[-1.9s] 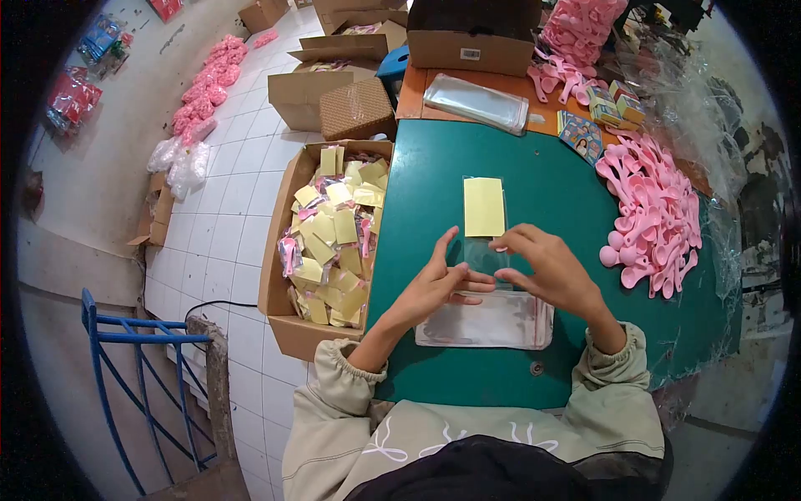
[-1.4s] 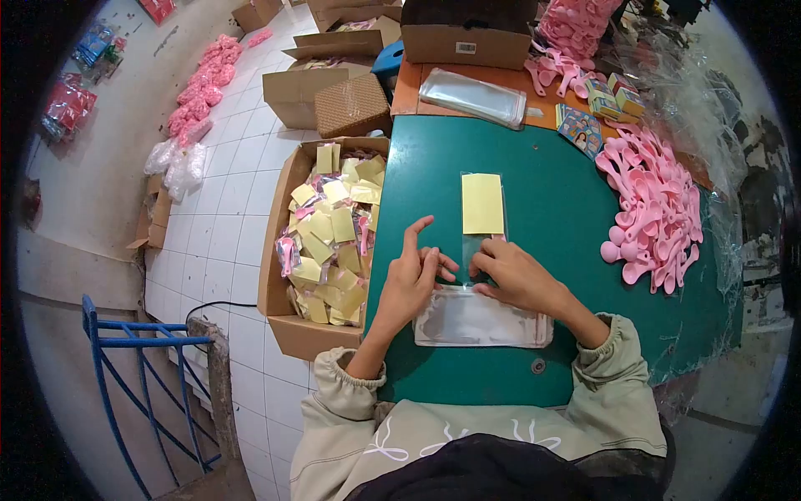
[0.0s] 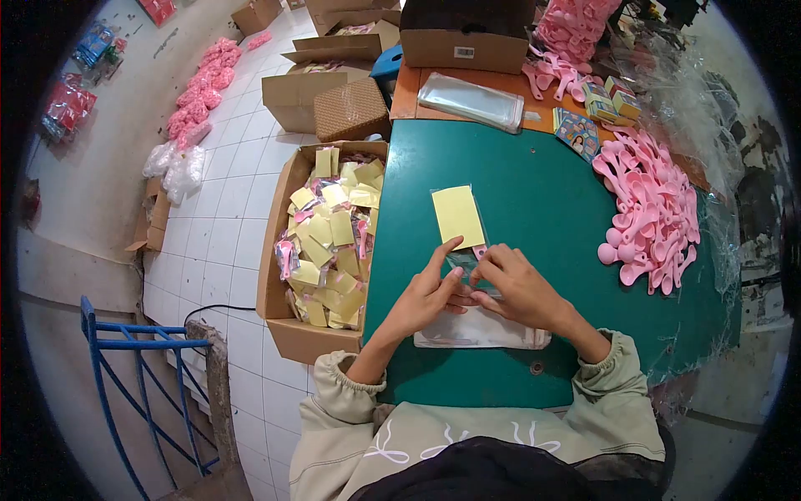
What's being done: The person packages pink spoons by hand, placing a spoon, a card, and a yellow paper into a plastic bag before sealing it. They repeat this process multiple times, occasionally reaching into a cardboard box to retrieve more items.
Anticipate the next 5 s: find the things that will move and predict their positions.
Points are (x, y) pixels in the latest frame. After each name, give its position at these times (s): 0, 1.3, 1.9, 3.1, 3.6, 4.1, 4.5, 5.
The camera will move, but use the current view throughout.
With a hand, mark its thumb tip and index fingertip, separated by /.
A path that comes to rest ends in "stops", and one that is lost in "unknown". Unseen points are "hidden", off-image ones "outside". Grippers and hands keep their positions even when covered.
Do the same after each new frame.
clear packet with pink spoon and yellow-backed card: (459, 225) (468, 236) (473, 237) (463, 232) (370, 213) hidden hidden hidden
left hand: (459, 268)/(460, 240) (464, 269)/(480, 269) (467, 290)/(460, 274) (462, 276)/(454, 260) (365, 263)/(349, 228) (398, 264)/(393, 240) (508, 307)/(509, 285) (506, 282)/(501, 274)
right hand: (477, 299)/(479, 281) (580, 245)/(585, 199) (496, 286)/(505, 272) (490, 257)/(497, 247) (587, 192)/(596, 176) (589, 217)/(595, 192) (586, 217)/(587, 203) (605, 194)/(599, 187)

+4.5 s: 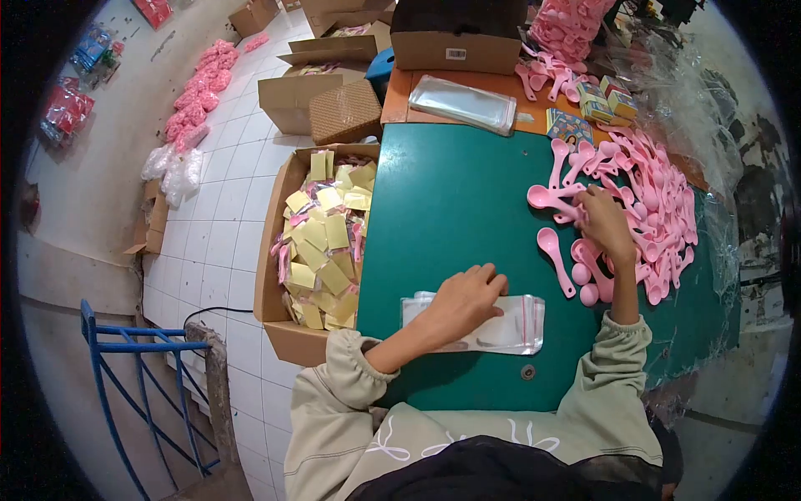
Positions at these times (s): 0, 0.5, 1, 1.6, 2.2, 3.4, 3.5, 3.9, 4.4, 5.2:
clear plastic bag: (482, 327) (474, 315) (484, 287) (492, 278) (479, 243) (494, 247) (493, 252) (492, 262) (489, 235) (495, 196)
pink plastic spoon: (553, 200) (550, 194) (548, 236) (497, 278) (464, 266) (470, 263) (472, 268) (481, 275) (475, 246) (490, 199)
picture card with yellow back: hidden hidden hidden (566, 125) (561, 122) (528, 240) (522, 245) (498, 252) (493, 228) (490, 188)
left hand: (498, 312)/(499, 291) (495, 288)/(490, 279) (489, 279)/(484, 272) (491, 263)/(494, 246) (465, 220)/(487, 232) (485, 227)/(489, 228) (489, 238)/(492, 237) (502, 246)/(490, 200) (460, 240)/(458, 197) (448, 219)/(435, 193)
right hand: (578, 220)/(580, 206) (597, 198)/(590, 190) (588, 217)/(580, 212) (529, 236)/(530, 230) (563, 127)/(569, 122) (554, 224)/(543, 209) (546, 231)/(536, 216) (494, 250)/(504, 234) (512, 223)/(531, 216) (514, 206)/(520, 195)

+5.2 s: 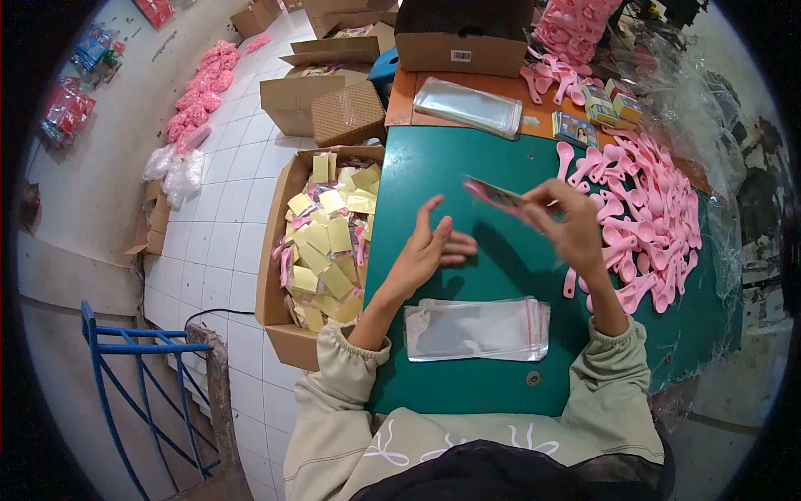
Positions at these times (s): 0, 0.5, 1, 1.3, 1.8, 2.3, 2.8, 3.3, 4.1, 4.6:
clear plastic bag: (503, 203) (473, 221) (474, 222) (475, 230) (478, 228) (482, 224) (478, 222) (479, 223) hidden hidden
pink plastic spoon: (498, 205) (495, 225) (492, 243) (492, 249) (494, 248) (501, 247) (497, 250) (497, 250) hidden hidden
picture card with yellow back: (498, 194) (472, 211) (473, 212) (472, 216) (476, 214) (481, 217) (479, 216) (479, 216) hidden hidden
pink plastic spoon: (564, 195) (564, 195) (564, 195) (564, 195) (564, 195) (564, 195) (564, 195) (564, 195) (560, 194) (535, 274)
left hand: (455, 225)/(441, 198) (461, 262)/(457, 225) (465, 261)/(454, 225) (466, 265)/(452, 222) (473, 256)/(478, 257) (473, 265)/(471, 257) (468, 256)/(459, 255) (469, 256)/(458, 244) (486, 295)/(483, 275) (496, 295)/(492, 286)
right hand: (522, 213)/(529, 201) (487, 290)/(487, 275) (475, 291)/(478, 284) (543, 293)/(550, 279) (548, 270)/(556, 226) (509, 257)/(511, 250) (503, 244)/(506, 243) (503, 244)/(506, 234) (579, 205)/(580, 196) (562, 250)/(552, 245)

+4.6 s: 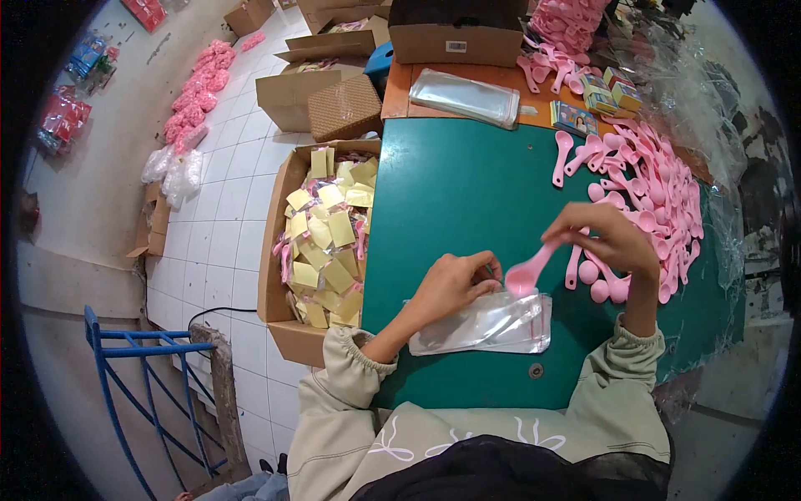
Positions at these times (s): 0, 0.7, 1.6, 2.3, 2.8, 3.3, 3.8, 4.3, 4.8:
clear plastic bag: (481, 319) (475, 271) (495, 250) (499, 243) (504, 247) (502, 248) (513, 261) (510, 235) (518, 214)
pink plastic spoon: (534, 266) (523, 222) (477, 266) (471, 266) (478, 266) (479, 267) (487, 274) (497, 247) (515, 225)
picture card with yellow back: (573, 118) (573, 118) (573, 118) (581, 101) (533, 236) (527, 241) (521, 253) (513, 228) (513, 205)
left hand: (497, 286)/(492, 277) (475, 252)/(470, 235) (490, 226)/(507, 240) (480, 227)/(499, 232) (487, 231)/(493, 239) (489, 234)/(492, 238) (496, 251)/(495, 218) (475, 243)/(466, 192) (467, 228)/(452, 188)
right hand: (562, 241)/(552, 235) (555, 209)/(562, 194) (548, 252)/(507, 231) (602, 112)/(604, 100) (553, 222)/(545, 206) (547, 229)/(550, 215) (522, 258)/(518, 245) (537, 229)/(534, 219) (538, 211)/(540, 209)

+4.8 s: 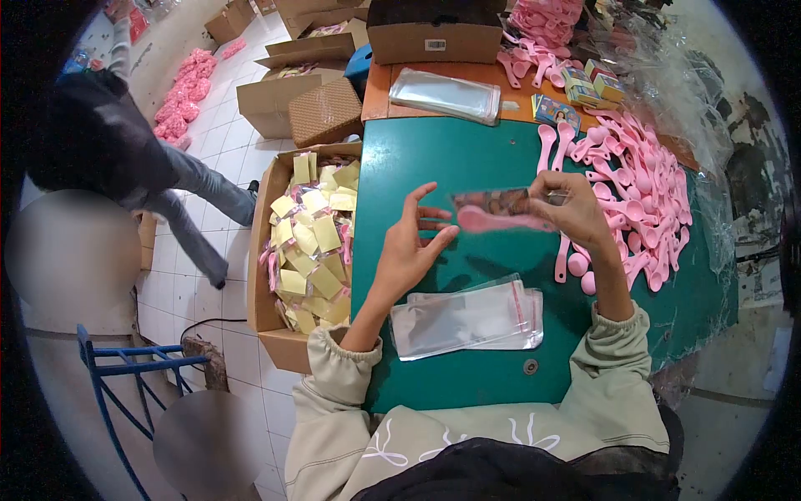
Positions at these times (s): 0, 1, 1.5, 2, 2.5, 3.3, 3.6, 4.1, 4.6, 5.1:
clear plastic bag: (503, 210) (471, 201) (470, 202) (471, 219) (468, 215) (456, 208) (447, 206) (443, 206) (430, 208) hidden
pink plastic spoon: (501, 222) (492, 214) (490, 225) (487, 236) (489, 228) (480, 229) (475, 227) (468, 227) (453, 236) hidden
picture card with yellow back: (498, 202) (467, 186) (468, 193) (469, 200) (465, 199) (453, 201) (444, 199) (440, 197) (425, 198) hidden
left hand: (453, 227)/(435, 187) (462, 250)/(453, 213) (462, 244)/(447, 211) (463, 251)/(467, 234) (460, 247)/(468, 243) (454, 251)/(446, 247) (450, 244)/(441, 244) (442, 240)/(430, 232) (425, 242)/(409, 208) (333, 250)/(323, 232)
right hand: (524, 206)/(526, 204) (489, 267)/(488, 257) (475, 275)/(478, 266) (662, 182)/(666, 174) (495, 244)/(497, 232) (488, 229)/(487, 234) (481, 220)/(483, 226) (472, 219)/(483, 219) (479, 215)/(476, 202) (552, 172)/(552, 151)

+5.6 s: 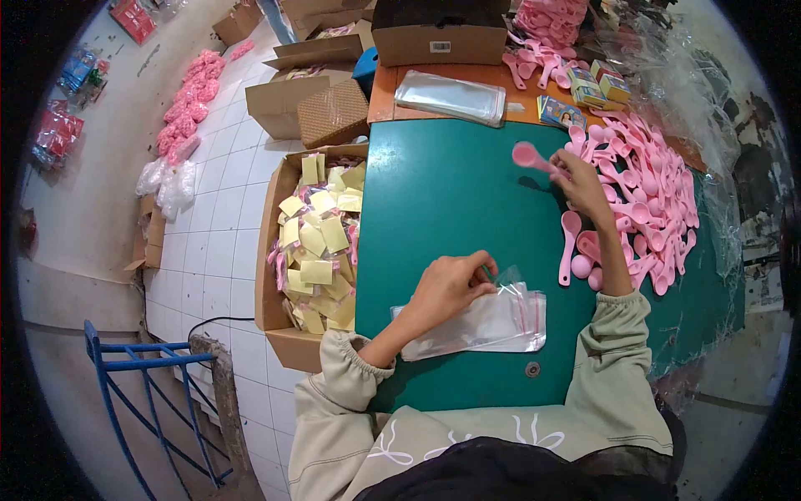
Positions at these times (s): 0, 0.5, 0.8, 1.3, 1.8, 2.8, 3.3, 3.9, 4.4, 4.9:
clear plastic bag: (468, 318) (472, 293) (482, 274) (481, 260) (480, 262) (491, 254) (478, 222) (488, 233) (491, 238) (506, 266)
pink plastic spoon: (538, 162) (528, 264) (531, 214) (519, 215) (505, 220) (487, 240) (450, 266) (451, 269) (459, 269) (482, 286)
picture card with yellow back: (559, 113) (559, 113) (559, 113) (559, 113) (559, 113) (559, 113) (562, 113) (556, 129) (538, 214) (513, 252)
left hand: (493, 287)/(487, 275) (480, 264)/(473, 257) (470, 253)/(464, 245) (469, 245)/(474, 230) (470, 247)/(471, 229) (469, 236)/(486, 243) (447, 211)/(472, 217) (469, 225)/(480, 227) (476, 225)/(490, 228) (496, 252)/(494, 230)
right hand: (557, 176)/(552, 162) (536, 241)/(528, 232) (554, 186)/(553, 178) (542, 186)/(555, 169) (532, 191)/(546, 174) (514, 206)/(520, 192) (578, 119)/(584, 113) (586, 138)/(583, 121) (571, 198)/(566, 180) (500, 259)/(513, 241)

